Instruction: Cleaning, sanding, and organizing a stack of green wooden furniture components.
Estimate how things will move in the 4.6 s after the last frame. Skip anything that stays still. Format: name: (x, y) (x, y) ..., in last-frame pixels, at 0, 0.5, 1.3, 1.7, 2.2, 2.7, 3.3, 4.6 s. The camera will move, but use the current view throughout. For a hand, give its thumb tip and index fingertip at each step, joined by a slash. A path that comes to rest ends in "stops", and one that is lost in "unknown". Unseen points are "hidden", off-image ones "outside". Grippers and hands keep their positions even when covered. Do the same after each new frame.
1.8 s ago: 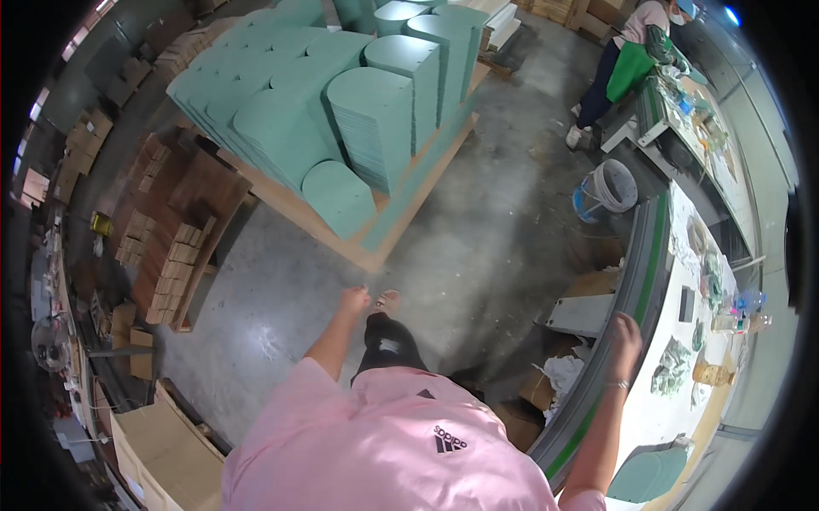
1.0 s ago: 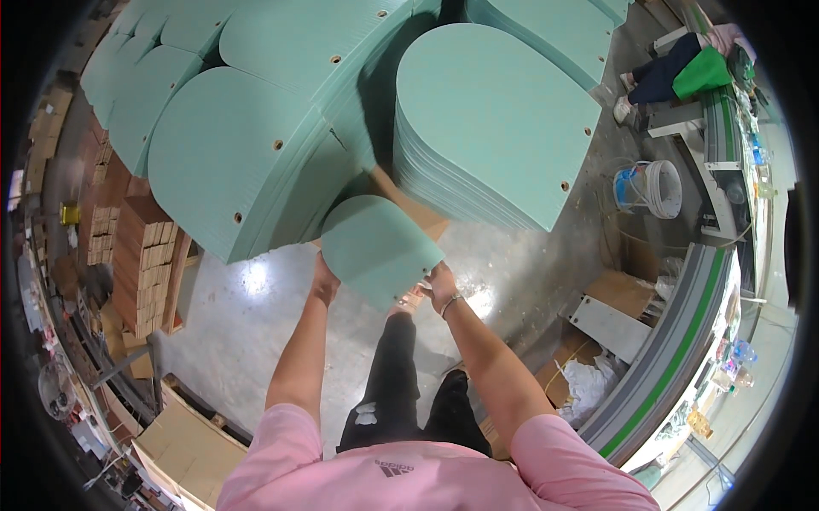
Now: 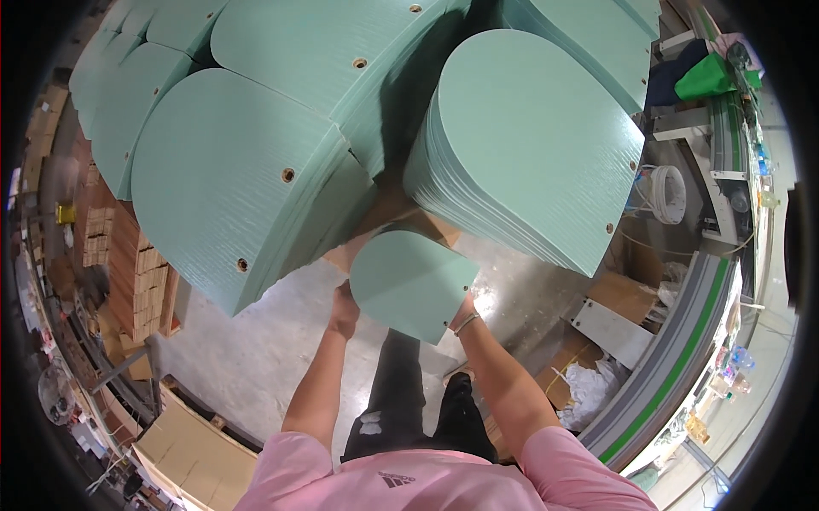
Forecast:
short stack of green rounded panels: (411, 282) (416, 295) (423, 337) (496, 399) (576, 481) (599, 492) (622, 473) (594, 500)
left hand: (361, 278)/(367, 271) (369, 258)/(379, 247) (386, 294)/(409, 295) (503, 360)/(511, 371) (587, 454)/(585, 453) (608, 479)/(607, 477) (628, 457)/(622, 458) (611, 495)/(623, 480)
right hand: (449, 269)/(435, 268) (454, 276)/(437, 273) (465, 304)/(440, 299) (517, 378)/(503, 369) (595, 488)/(588, 477) (609, 496)/(605, 486) (643, 468)/(633, 467) outside/(575, 508)

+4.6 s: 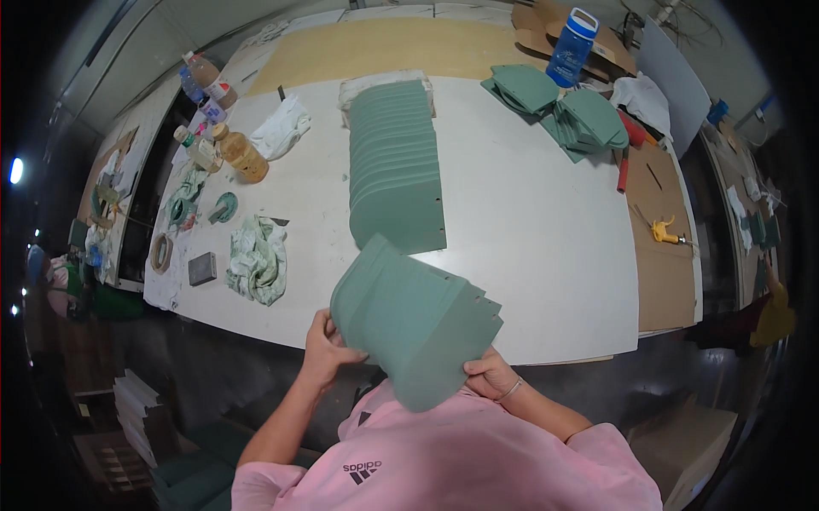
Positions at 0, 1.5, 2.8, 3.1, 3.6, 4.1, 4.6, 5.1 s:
short stack of green rounded panels: (412, 322) (418, 271) stops
long row of green rounded panels: (395, 164) (395, 164) (397, 139) (396, 135) (401, 136) (398, 135) (397, 134) (397, 142)
left hand: (363, 353)/(346, 314) (350, 295)/(327, 256) (394, 122)/(374, 96) (361, 98)/(356, 101) (368, 107)/(355, 105) (357, 141)/(357, 147) (362, 158)/(358, 160) (367, 202)/(348, 194)
right hand: (461, 367)/(448, 331) (486, 296)/(476, 297) (399, 116)/(413, 87) (420, 84)/(427, 90) (415, 91)/(418, 92) (432, 92)/(436, 98) (430, 127)/(427, 131) (450, 192)/(450, 183)

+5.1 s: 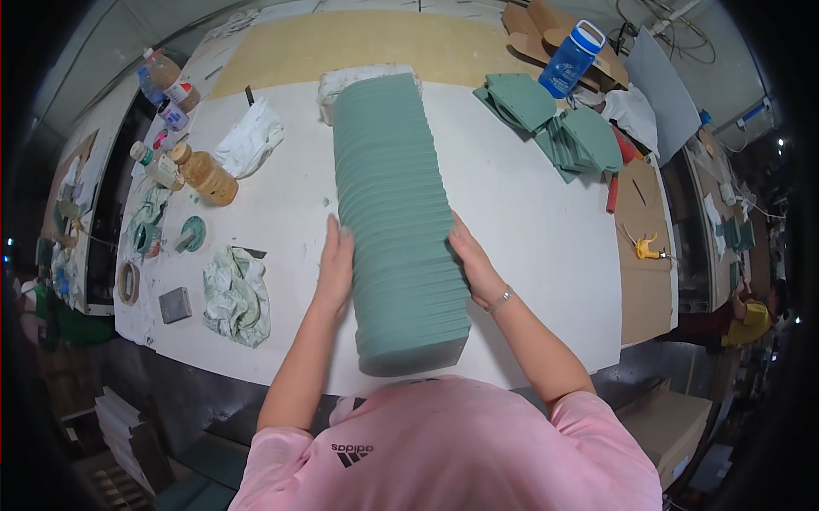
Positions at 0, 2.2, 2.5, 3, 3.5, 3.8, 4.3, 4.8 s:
short stack of green rounded panels: (409, 307) (416, 315) (413, 322) (403, 323) (399, 318) (398, 317) (408, 306) (402, 310)
gray sanding block: (174, 305) (174, 289) (160, 239) (491, 286) (470, 209) (457, 154) (446, 92) (347, 62)
left hand: (357, 236)/(332, 222) (173, 314)/(170, 276) (167, 260)/(150, 226) (441, 291)/(479, 276) (425, 223)/(454, 198) (416, 174)/(443, 153) (420, 109)/(439, 93) (339, 74)/(338, 51)
right hand: (452, 231)/(446, 212) (443, 344)/(454, 312) (440, 349)/(454, 310) (426, 350)/(457, 305) (420, 355)/(452, 306) (424, 363)/(455, 311) (434, 367)/(459, 316) (434, 370)/(452, 322)

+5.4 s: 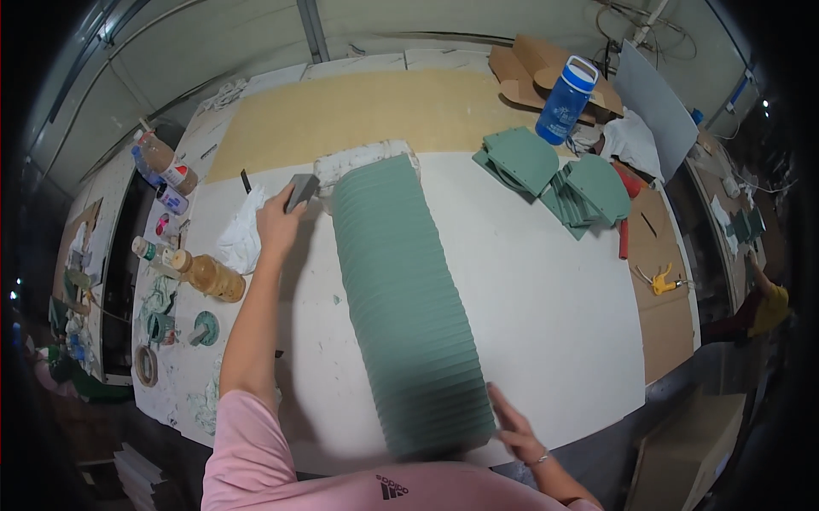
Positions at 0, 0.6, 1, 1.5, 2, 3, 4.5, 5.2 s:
short stack of green rounded panels: (429, 390) (429, 390) (429, 390) (429, 390) (429, 390) (461, 403) (478, 394) (478, 394)
long row of green rounded panels: (390, 243) (400, 242) (399, 239) (390, 242) (398, 253) (401, 266) (407, 254) (406, 249)
gray sanding block: (301, 192) (295, 267) stops
left hand: (304, 205)/(293, 183) (357, 230)/(342, 206) (374, 226)/(336, 204) (379, 303)/(352, 274) (405, 290)/(362, 268) (399, 408)/(371, 386) (361, 253)/(340, 247) (364, 246)/(342, 239)
right hand: (493, 433)/(499, 387) (417, 192)/(416, 194) (424, 196)/(420, 208) (434, 222)/(434, 226) (441, 220)/(433, 231) (485, 344)/(480, 301) (443, 195)/(431, 202) (440, 193)/(429, 199)

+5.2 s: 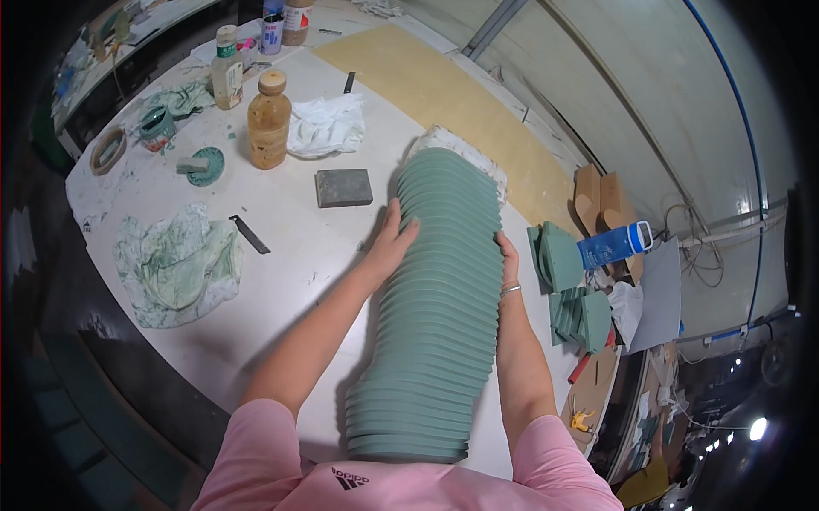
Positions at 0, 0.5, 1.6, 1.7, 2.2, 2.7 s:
short stack of green rounded panels: (412, 411) (412, 411) (409, 417) (412, 418) (426, 418) (429, 421)
left hand: (420, 222)/(395, 200) (416, 249)/(392, 222) (354, 395)/(346, 356) (358, 408)/(340, 366) (386, 408)/(356, 366) (374, 386)/(356, 348)
right hand: (498, 232)/(481, 229) (498, 233)/(476, 231) (497, 392)/(470, 362) (486, 420)/(464, 385) (477, 416)/(465, 393) (492, 402)/(477, 378)

